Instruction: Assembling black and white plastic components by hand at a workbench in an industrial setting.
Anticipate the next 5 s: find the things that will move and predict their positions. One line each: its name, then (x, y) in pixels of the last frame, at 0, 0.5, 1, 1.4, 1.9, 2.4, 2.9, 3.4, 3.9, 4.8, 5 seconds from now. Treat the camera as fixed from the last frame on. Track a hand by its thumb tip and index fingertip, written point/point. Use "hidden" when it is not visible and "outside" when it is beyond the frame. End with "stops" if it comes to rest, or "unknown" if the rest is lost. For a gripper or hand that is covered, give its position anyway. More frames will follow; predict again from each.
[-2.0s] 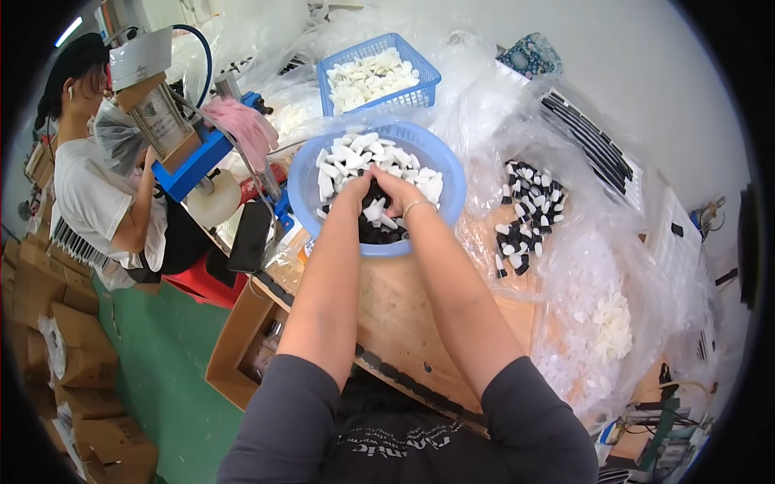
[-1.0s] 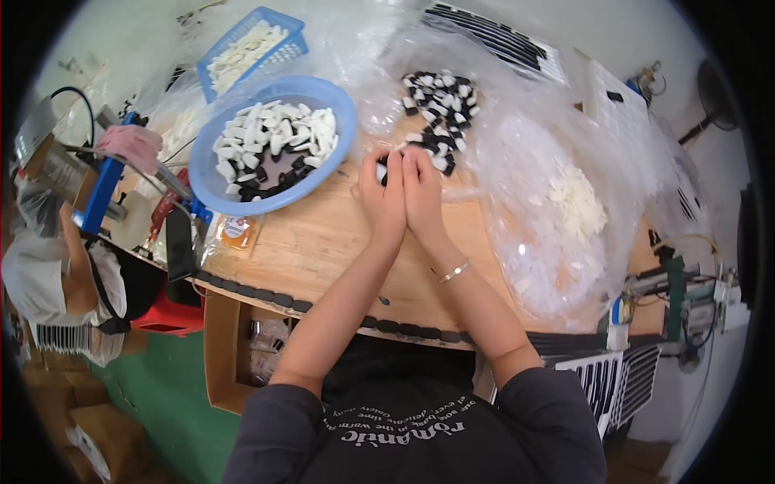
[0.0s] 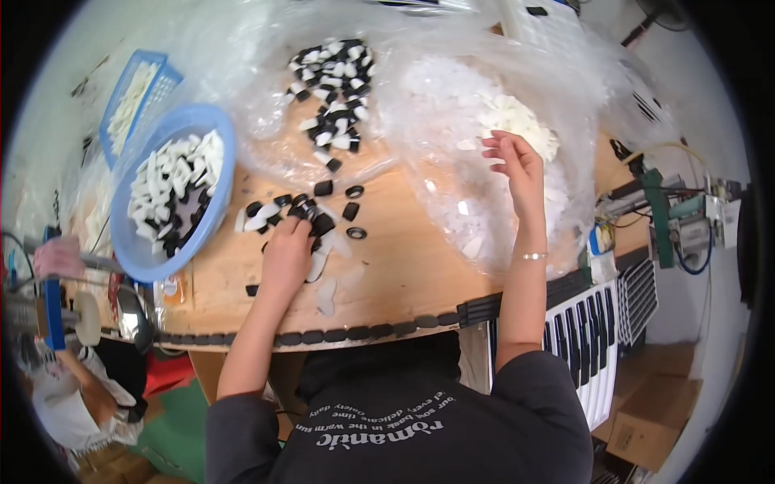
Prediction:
handful of black and white plastic parts: (305, 220) (307, 221) (310, 220) (286, 217) stops
black oval plastic sleeve: hidden hidden hidden (366, 196) (363, 203) (371, 195) (378, 188) (374, 198) (387, 201) (383, 210) (363, 206)
white tapered plastic insert: hidden hidden (481, 128) (394, 179) (377, 206) (386, 196) (375, 191) (378, 201) (387, 202) (385, 208) (368, 202)
left hand: (309, 241)/(307, 231) (304, 248)/(308, 243) (305, 231)/(300, 228) (366, 204)/(361, 179) (362, 217)/(359, 189) (362, 207)/(358, 196) (362, 204)/(358, 197) (369, 208)/(368, 192) (382, 211)/(372, 185) (390, 220)/(380, 191) (367, 213)/(357, 186)
right hand: (494, 145)/(485, 135) (468, 149)/(466, 143) (480, 135)/(475, 129) (395, 186)/(393, 175) (374, 214)/(366, 200) (377, 200)/(367, 191) (382, 197)/(399, 168) (375, 211)/(389, 191) (395, 207)/(392, 201) (398, 204)/(395, 200) (386, 207)/(388, 192)

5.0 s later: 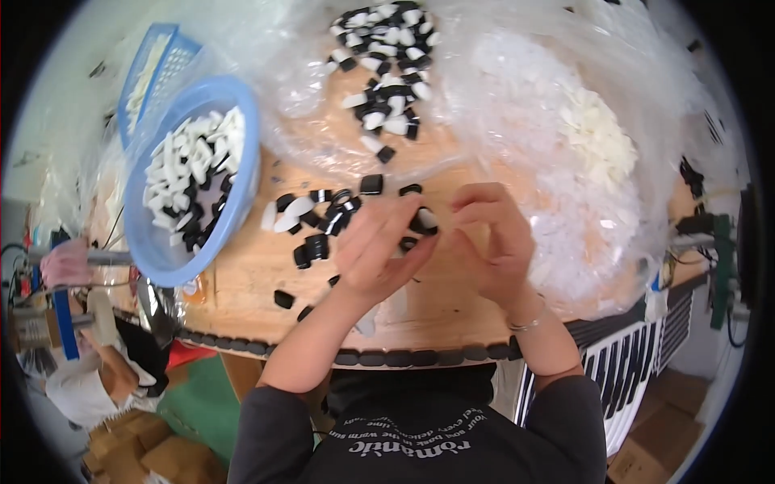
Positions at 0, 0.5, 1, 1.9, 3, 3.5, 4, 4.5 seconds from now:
black oval plastic sleeve: (421, 221) (420, 222) (424, 226) (425, 220) (420, 222) (429, 222) (433, 210) (429, 216)
left hand: (424, 228)/(415, 198) (422, 232)/(417, 199) (423, 228)/(425, 201) (424, 224)/(425, 198) (427, 236)/(423, 195) (427, 235)/(434, 195) (421, 227)/(421, 221) (426, 242)/(422, 223)
right hand: (451, 228)/(457, 211) (442, 236)/(447, 232) (440, 229)/(445, 224) (441, 225)/(448, 219) (443, 233)/(446, 226) (442, 232)/(442, 227) (448, 221)/(452, 217) (442, 229)/(445, 225)

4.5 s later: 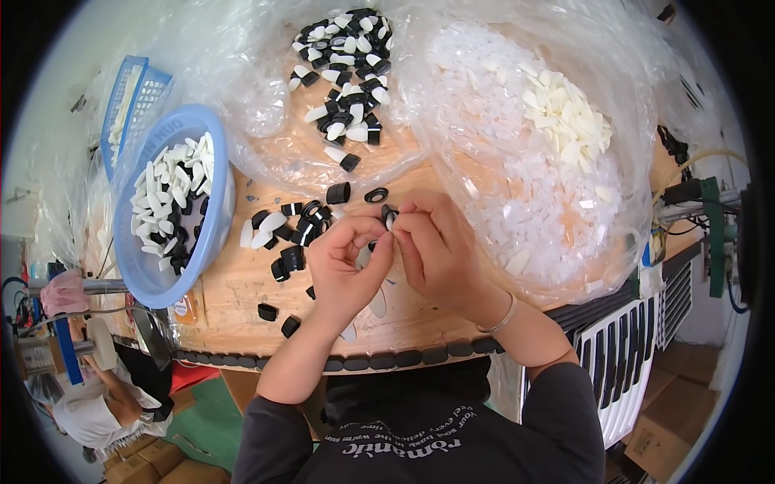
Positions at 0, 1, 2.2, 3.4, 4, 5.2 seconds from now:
black oval plastic sleeve: (389, 218) (395, 221) (396, 219) (396, 228) (398, 230) (344, 215)
white tapered plastic insert: (390, 219) (396, 224) (405, 218) (397, 227) (395, 229) (344, 215)
left hand: (390, 244)/(383, 226) (389, 237)/(388, 200) (384, 230)/(390, 205) (382, 230)/(385, 224) (390, 241)/(388, 230) (360, 227)/(336, 192)
right hand: (402, 229)/(403, 225) (414, 215)/(413, 209) (403, 234)/(406, 218) (399, 241)/(403, 228) (402, 242)/(407, 230) (495, 158)/(497, 152)

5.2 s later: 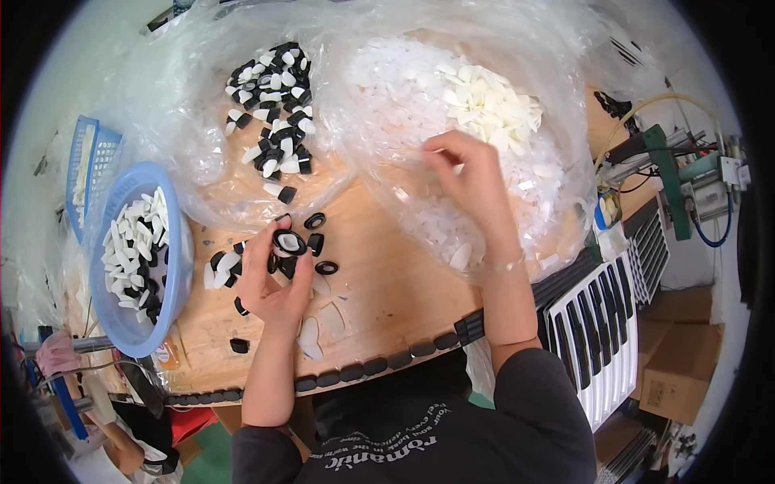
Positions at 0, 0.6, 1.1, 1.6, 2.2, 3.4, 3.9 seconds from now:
black oval plastic sleeve: (288, 242) (312, 236) (315, 231) (331, 234) (329, 236) (331, 242) (337, 236)
white tapered plastic insert: (288, 242) (312, 236) (315, 231) (333, 232) (333, 235) hidden (318, 242)
thin translucent plastic shim: hidden hidden hidden (353, 229) (338, 238) (334, 240) (348, 237)
left hand: (305, 251)/(276, 222) (320, 247)/(298, 219) (321, 242)/(303, 216) (330, 245)/(317, 219) (333, 249)/(321, 221) (339, 255)/(326, 221) (323, 246)/(322, 232)
right hand: (422, 163)/(423, 157) (433, 171)/(443, 173) (429, 167)/(430, 167) (370, 234)/(372, 233) (350, 242)/(349, 234) (338, 245)/(328, 228) (333, 255)/(323, 224)

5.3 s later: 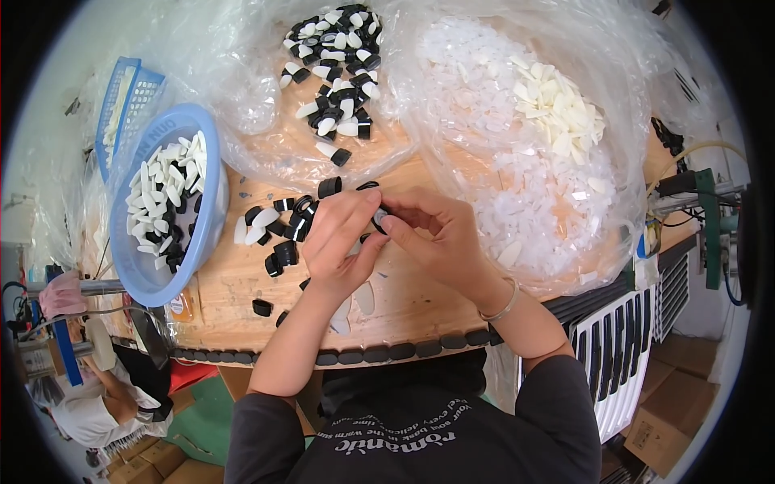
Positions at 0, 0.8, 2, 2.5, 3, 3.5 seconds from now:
black oval plastic sleeve: (379, 220) (385, 220) (384, 219) (385, 211) (375, 201) (366, 206)
left hand: (388, 226)/(375, 196) (388, 226)/(380, 200) (387, 225)/(379, 198) (386, 218)/(382, 193) (382, 215)/(370, 186) (378, 226)/(359, 180)
right hand: (387, 223)/(377, 202) (386, 218)/(396, 215) (382, 218)/(378, 203) (385, 209)/(385, 202) (383, 201)/(381, 194) (476, 124)/(472, 115)

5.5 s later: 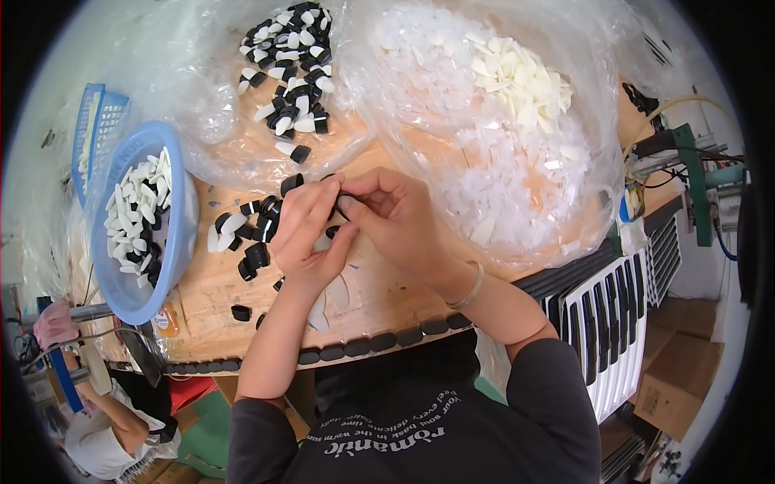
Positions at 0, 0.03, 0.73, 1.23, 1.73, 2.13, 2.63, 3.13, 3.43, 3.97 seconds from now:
black oval plastic sleeve: (344, 206) (345, 206) (342, 204) (349, 199) (354, 190) (364, 189) (364, 191) (347, 205) (348, 206) (341, 200)
left hand: (353, 218)/(341, 183) (353, 218)/(340, 183) (352, 216)/(336, 182) (357, 212)/(342, 178) (327, 198)/(333, 187) (313, 193)/(319, 195) (324, 196)/(329, 192) (348, 215)/(332, 178) (351, 220)/(341, 185) (350, 215)/(333, 181)
right hand: (342, 203)/(338, 192) (342, 203)/(338, 191) (344, 205)/(336, 192) (347, 195)/(352, 191) (360, 186)/(361, 180) (369, 185)/(372, 181) (375, 185)/(377, 181) (349, 199)/(352, 192) (349, 205)/(350, 197) (445, 102)/(437, 104)

